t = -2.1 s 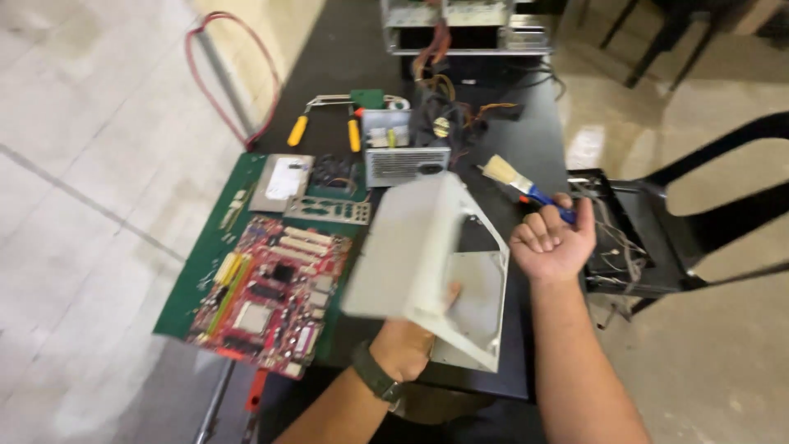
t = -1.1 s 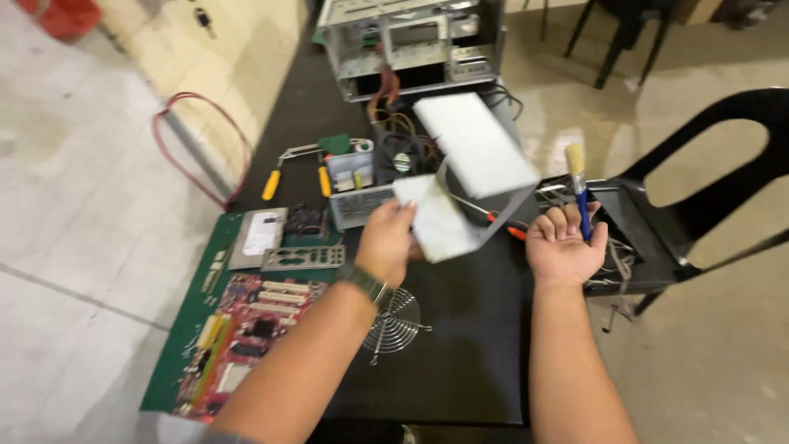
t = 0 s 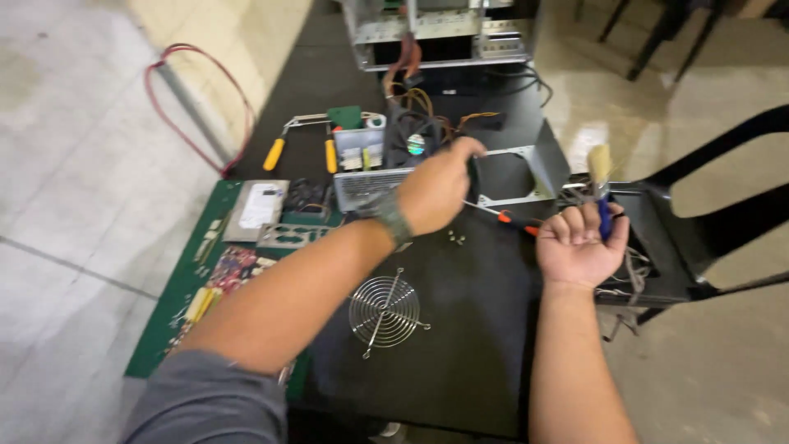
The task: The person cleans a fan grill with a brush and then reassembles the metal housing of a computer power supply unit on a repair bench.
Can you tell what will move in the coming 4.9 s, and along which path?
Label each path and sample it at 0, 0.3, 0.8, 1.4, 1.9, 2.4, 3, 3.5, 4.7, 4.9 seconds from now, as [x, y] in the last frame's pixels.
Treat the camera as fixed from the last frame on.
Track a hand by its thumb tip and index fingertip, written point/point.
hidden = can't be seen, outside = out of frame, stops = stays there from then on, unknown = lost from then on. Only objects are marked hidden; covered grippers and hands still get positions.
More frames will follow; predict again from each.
paintbrush with blue and yellow handle: [603, 203] [592, 199] [575, 204] [560, 213] [517, 203] [386, 165] [367, 215] [394, 203] [370, 205] [359, 247]
round wire fan grill: [383, 311] [383, 311] [381, 317] [379, 190] [381, 122] [347, 108] [325, 140] [346, 144] [378, 145] [363, 146]
left hand: [460, 176]/[477, 145] [378, 245]/[368, 251] [392, 353]/[390, 284] [371, 179]/[378, 168] [363, 137]/[365, 92] [337, 142]/[334, 134] [208, 158]/[335, 74] [244, 153]/[366, 84] [313, 130]/[424, 100] [285, 133]/[407, 91]
right hand: [627, 216]/[615, 216] [618, 221]/[608, 210] [608, 224]/[597, 211] [597, 217]/[579, 226] [542, 203]/[527, 205] [397, 182]/[386, 158] [370, 235]/[355, 215] [394, 224]/[378, 211] [378, 237]/[372, 204] [365, 264]/[350, 246]

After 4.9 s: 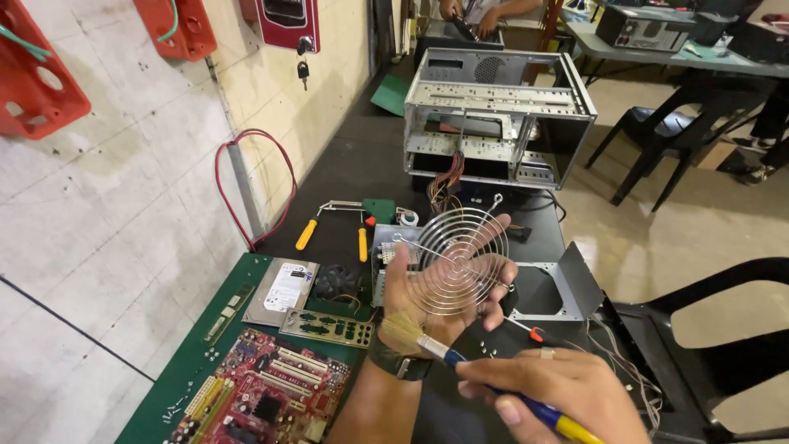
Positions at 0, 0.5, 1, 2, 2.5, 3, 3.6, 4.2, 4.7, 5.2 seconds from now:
paintbrush with blue and yellow handle: [481, 376] [581, 320] [604, 311] [554, 318] [586, 318] [535, 351] [556, 323] [620, 313] [548, 339] [594, 317]
round wire fan grill: [459, 261] [459, 255] [451, 262] [454, 260] [459, 266] [417, 247] [434, 252] [460, 264] [468, 267] [467, 272]
left hand: [398, 244]/[509, 222] [404, 246]/[507, 260] [401, 263]/[488, 283] [411, 259]/[490, 261] [414, 278]/[485, 235] [361, 259]/[445, 205] [384, 270]/[465, 210] [417, 277]/[490, 304] [410, 255]/[509, 252] [426, 259]/[517, 276]
right hand: [497, 400]/[463, 371] [603, 326]/[567, 305] [648, 319]/[602, 294] [582, 351]/[544, 312] [620, 337]/[586, 307] [561, 374]/[522, 356] [586, 352]/[549, 328] [662, 333]/[629, 310] [580, 382]/[540, 353] [642, 353]/[606, 321]

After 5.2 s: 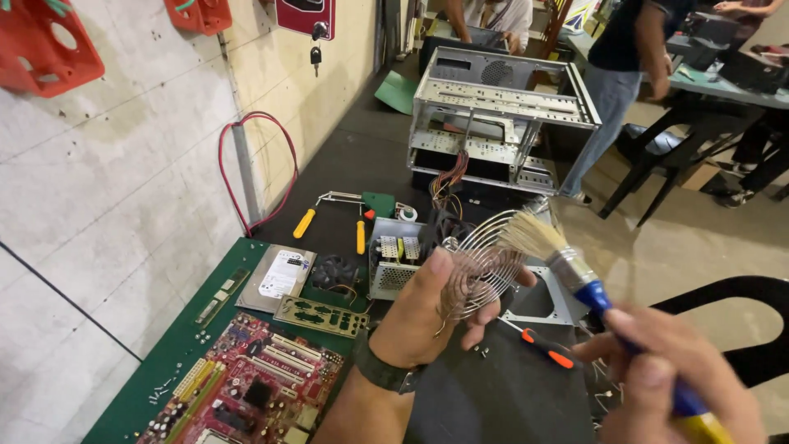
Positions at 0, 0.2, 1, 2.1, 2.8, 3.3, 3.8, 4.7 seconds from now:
paintbrush with blue and yellow handle: [607, 314] [534, 340] [571, 369] [586, 360] [611, 329] [603, 331] [584, 348] [607, 349]
round wire fan grill: [481, 265] [482, 258] [493, 266] [491, 271] [481, 267] [448, 263] [444, 257] [457, 259]
left hand: [444, 249]/[528, 272] [437, 237]/[515, 253] [457, 241]/[521, 295] [461, 245]/[534, 265] [437, 249]/[517, 266] [404, 261]/[486, 234] [362, 319]/[476, 230] [392, 285]/[502, 239]
right hand: [656, 349]/[617, 319] [572, 385]/[532, 353] [609, 382]/[566, 379] [629, 377]/[584, 360] [654, 367]/[610, 326] [646, 372]/[596, 334] [632, 392]/[569, 366] [643, 378]/[581, 354]

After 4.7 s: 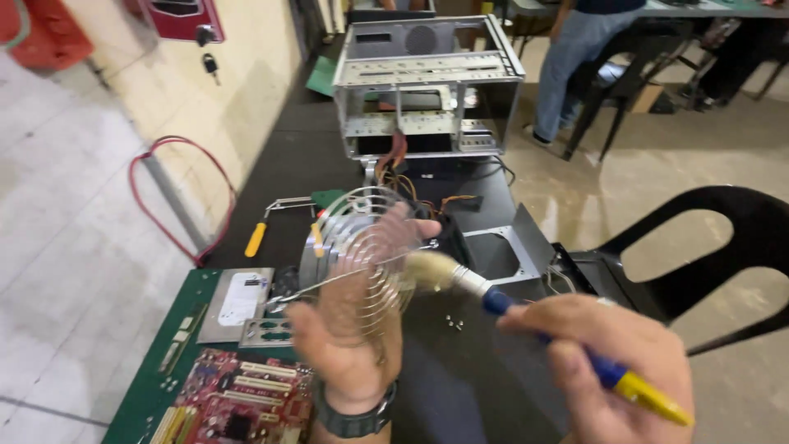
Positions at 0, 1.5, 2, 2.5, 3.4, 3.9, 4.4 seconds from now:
paintbrush with blue and yellow handle: [530, 321] [533, 317] [550, 292] [515, 304] [564, 293] [559, 279] [575, 284]
round wire fan grill: [360, 265] [387, 261] [410, 257] [400, 255] [411, 265] [402, 264] [416, 271]
left hand: [292, 312]/[406, 231] [326, 270]/[420, 206] [357, 262]/[435, 221] [347, 245]/[442, 232] [363, 260]/[442, 235] [353, 264]/[433, 216] [378, 267]/[448, 237]
right hand: [560, 349]/[513, 327] [576, 337]/[522, 307] [599, 310]/[549, 274] [544, 339]/[502, 300] [600, 312]/[559, 281] [593, 309]/[556, 278] [624, 308]/[579, 274]

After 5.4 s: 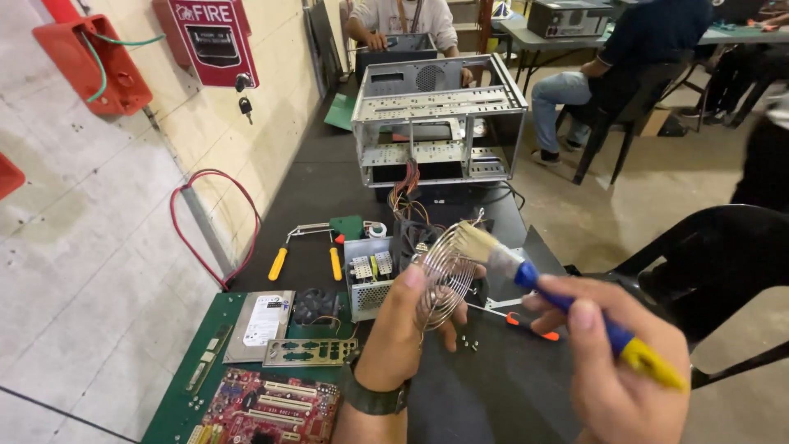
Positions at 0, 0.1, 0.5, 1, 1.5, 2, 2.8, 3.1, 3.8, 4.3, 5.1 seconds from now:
paintbrush with blue and yellow handle: [555, 296] [520, 330] [518, 351] [521, 298] [540, 304] [592, 276] [489, 276] [471, 300] [510, 267] [519, 263] [510, 268]
round wire fan grill: [444, 277] [444, 277] [431, 262] [406, 266] [426, 262] [426, 260] [435, 245] [440, 245] [435, 245] [436, 248] [408, 234]
left hand: [416, 267]/[475, 262] [411, 261]/[471, 267] [384, 259]/[452, 238] [352, 260]/[427, 235] [384, 266]/[454, 230] [411, 244]/[404, 240] [403, 250]/[413, 227] [404, 256]/[413, 226] [399, 252]/[405, 227] [429, 273]/[415, 259] [406, 260]/[404, 234]
right hand: [579, 299]/[545, 287] [552, 357]/[507, 328] [543, 357]/[496, 348] [541, 315]/[517, 296] [557, 304]/[526, 292] [639, 273]/[598, 269] [507, 290]/[487, 277] [483, 319]/[465, 305] [526, 282]/[504, 271] [538, 274]/[516, 264] [523, 269]/[499, 264]

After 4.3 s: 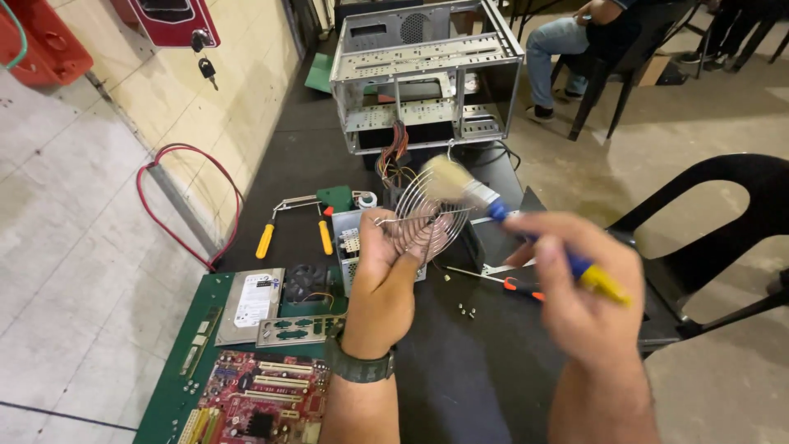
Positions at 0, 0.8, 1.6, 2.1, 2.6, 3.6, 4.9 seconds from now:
paintbrush with blue and yellow handle: [520, 227] [510, 234] [535, 233] [530, 237] [475, 274] [460, 299] [466, 311]
round wire fan grill: [428, 215] [397, 201] [426, 224] [407, 223] [389, 203] [375, 205] [417, 214]
left hand: [422, 242]/[406, 229] [396, 230]/[392, 201] [417, 243]/[423, 239] [403, 248]/[386, 255] [383, 225]/[360, 187] [363, 227]/[352, 183] [404, 233]/[403, 181]
right hand: [542, 239]/[517, 229] [525, 234]/[498, 230] [551, 228]/[520, 229] [541, 225]/[512, 233] [473, 293]/[449, 276] [458, 323]/[437, 295] [489, 343]/[455, 305]

